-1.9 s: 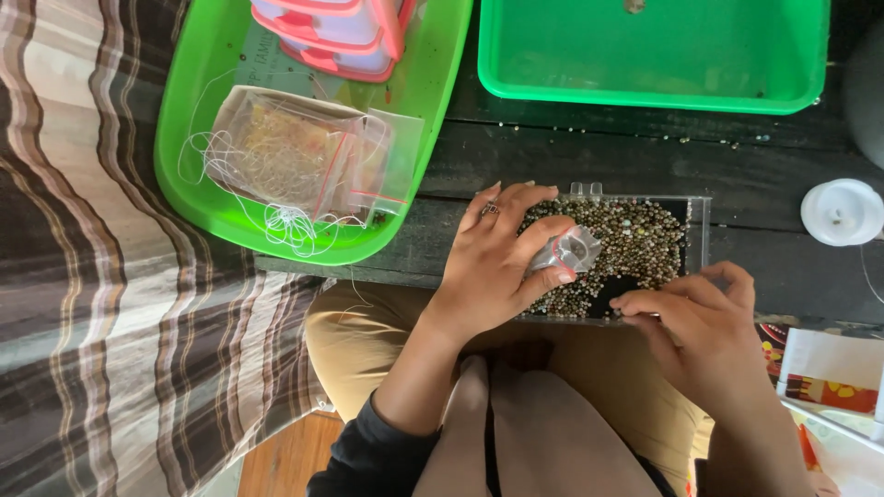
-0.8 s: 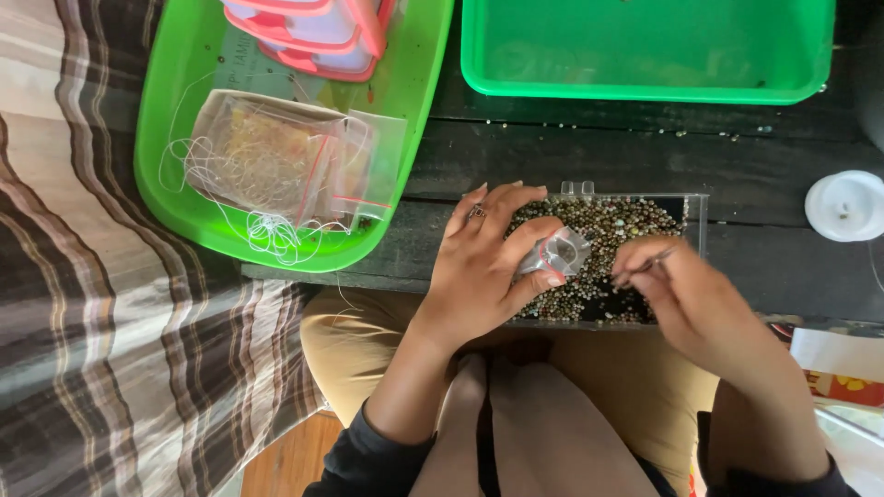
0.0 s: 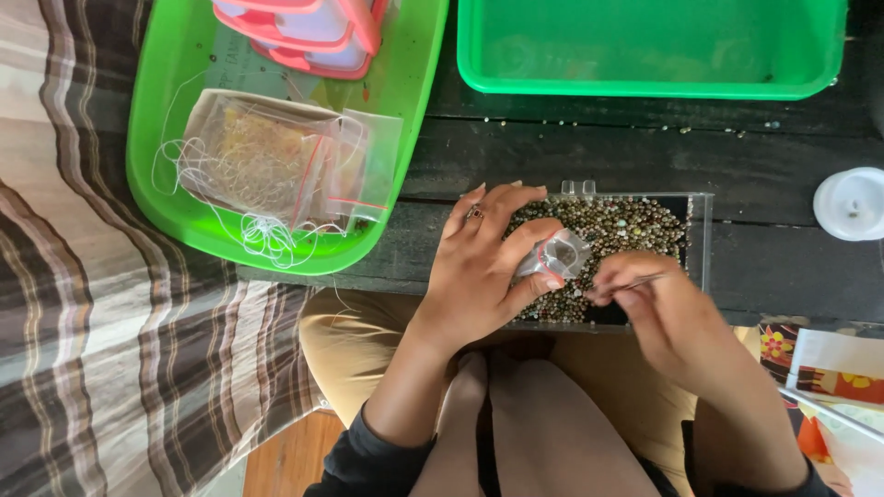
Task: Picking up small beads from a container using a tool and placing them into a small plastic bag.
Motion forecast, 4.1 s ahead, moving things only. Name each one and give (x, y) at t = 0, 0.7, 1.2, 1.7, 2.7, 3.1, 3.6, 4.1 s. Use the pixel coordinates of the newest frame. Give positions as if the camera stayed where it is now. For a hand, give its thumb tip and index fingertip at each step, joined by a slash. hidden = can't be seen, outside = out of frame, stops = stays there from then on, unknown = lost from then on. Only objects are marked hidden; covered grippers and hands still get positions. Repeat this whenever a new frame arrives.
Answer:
metal tweezers: (630, 284) (646, 305) (651, 305) (623, 318) (621, 319) (623, 319) (646, 282) (633, 316)
right hand: (626, 290)/(611, 287) (631, 303)/(622, 311) (627, 307)/(646, 306) (605, 319)/(589, 309) (601, 316)/(587, 319) (605, 314)/(590, 318) (652, 259)/(645, 293) (616, 317)/(596, 316)

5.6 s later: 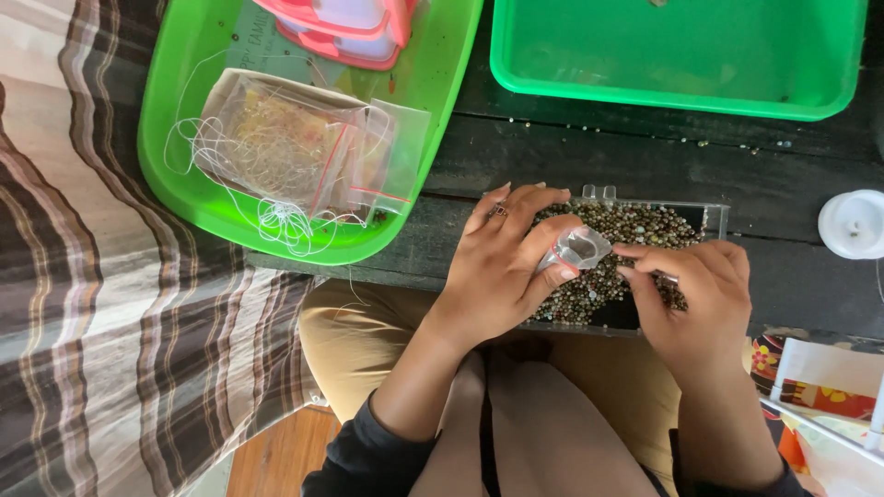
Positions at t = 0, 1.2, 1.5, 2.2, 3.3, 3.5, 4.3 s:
small clear zip bag: (577, 250) (574, 249) (574, 250) (575, 249) (574, 250) (574, 252) (528, 262)
metal tweezers: (655, 272) (632, 259) (654, 256) (630, 260) (645, 261) (661, 269) (620, 248)
left hand: (572, 267)/(576, 230) (574, 274)/(569, 227) (576, 274)/(570, 228) (575, 273)/(569, 226) (576, 272)/(570, 227) (575, 273)/(571, 229) (537, 297)/(542, 234)
right hand: (633, 257)/(637, 271) (622, 252)/(624, 263) (656, 241)/(656, 265) (622, 254)/(622, 264) (643, 247)/(635, 267) (647, 252)/(677, 279) (616, 243)/(614, 253)

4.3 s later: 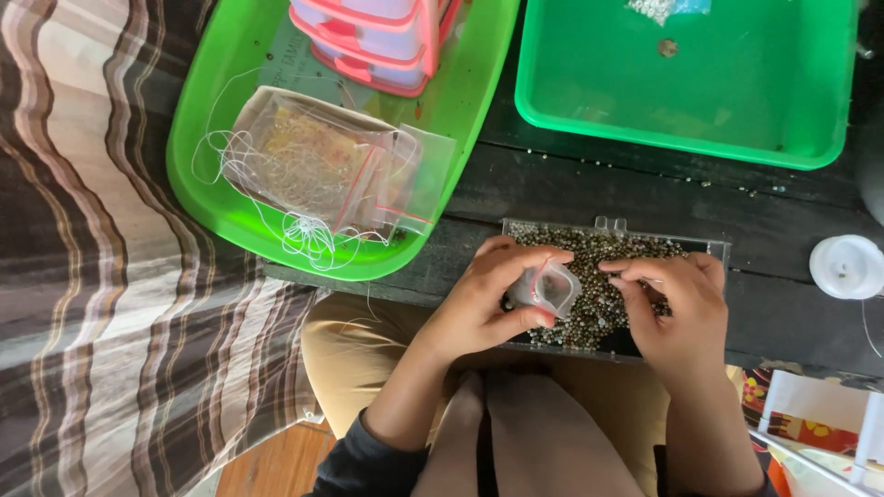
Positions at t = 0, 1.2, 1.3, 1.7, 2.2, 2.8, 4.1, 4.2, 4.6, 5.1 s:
metal tweezers: (633, 277) (628, 271) (640, 275) (619, 288) (619, 270) (642, 304) (598, 307) (610, 281) (600, 291) (642, 289)
right hand: (628, 273)/(626, 282) (621, 268)/(618, 272) (634, 265)/(630, 277) (617, 290)/(614, 296) (623, 272)/(612, 271) (649, 299)/(646, 318) (593, 319)/(582, 316) (604, 292)/(592, 284) (592, 310)/(582, 295) (627, 298)/(623, 291)

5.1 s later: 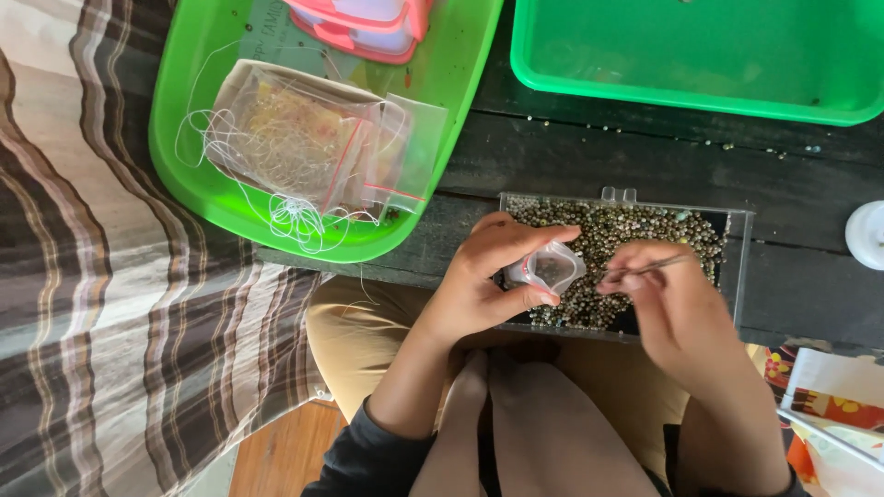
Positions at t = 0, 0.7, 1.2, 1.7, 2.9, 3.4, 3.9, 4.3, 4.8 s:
metal tweezers: (652, 266) (628, 324) (621, 326) (620, 321) (638, 344) (616, 340) (633, 320) stops
right hand: (635, 276)/(631, 269) (610, 320)/(602, 323) (602, 325)/(588, 328) (604, 322)/(585, 323) (617, 329)/(610, 340) (598, 324)/(591, 333) (656, 321)/(653, 341) (649, 319)/(634, 329) (630, 312)/(614, 320)

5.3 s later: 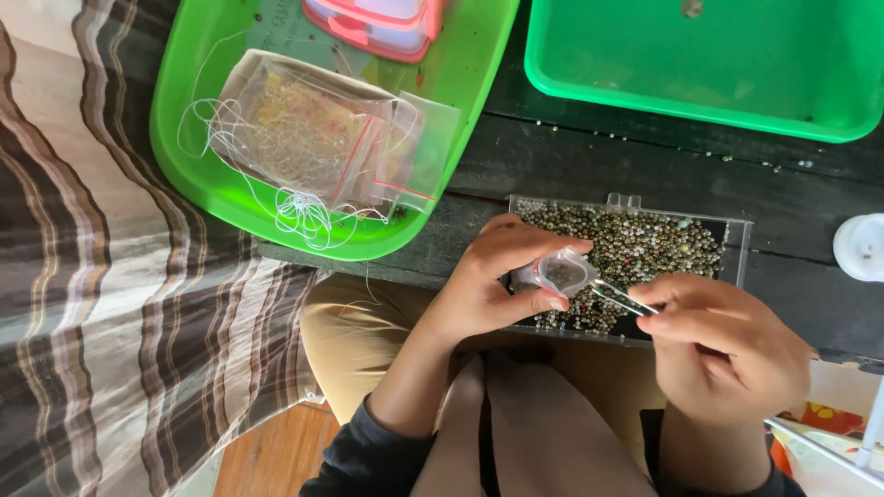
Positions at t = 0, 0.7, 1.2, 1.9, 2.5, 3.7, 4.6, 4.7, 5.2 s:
metal tweezers: (638, 306) (627, 326) (624, 327) (624, 326) (629, 330) (647, 326) (680, 313) (657, 325) (633, 336)
right hand: (666, 300)/(652, 324) (616, 322)/(610, 324) (612, 325)/(609, 325) (614, 323)/(611, 325) (620, 321)/(609, 326) (630, 312)/(623, 324) (685, 306)/(686, 320) (646, 311)/(635, 322) (611, 315)/(605, 325)

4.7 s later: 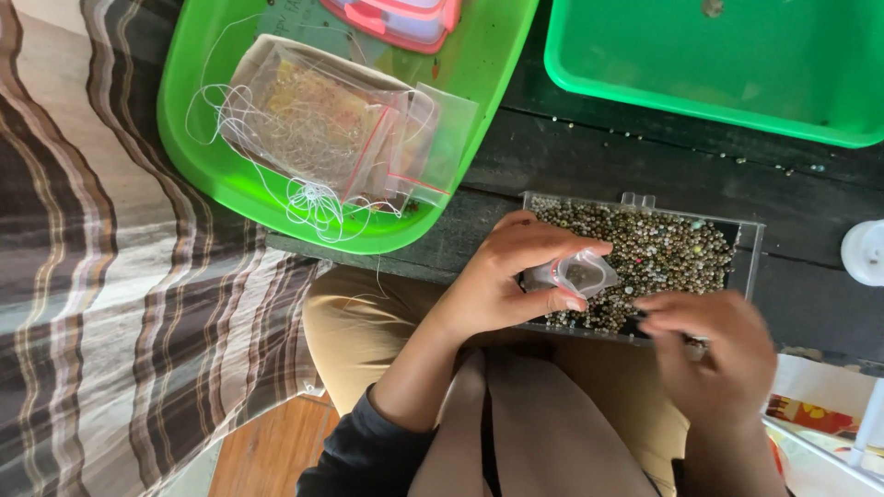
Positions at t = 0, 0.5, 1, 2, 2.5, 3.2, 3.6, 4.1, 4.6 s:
metal tweezers: (670, 327) (645, 338) (680, 313) (646, 314) (630, 309) (659, 313) (632, 309) (694, 307) (643, 317)
right hand: (658, 313)/(648, 324) (624, 317)/(617, 326) (682, 305)/(677, 320) (648, 297)/(633, 322) (621, 290)/(607, 306) (682, 290)/(668, 322) (622, 291)/(611, 305) (714, 299)/(710, 320) (629, 290)/(614, 303)

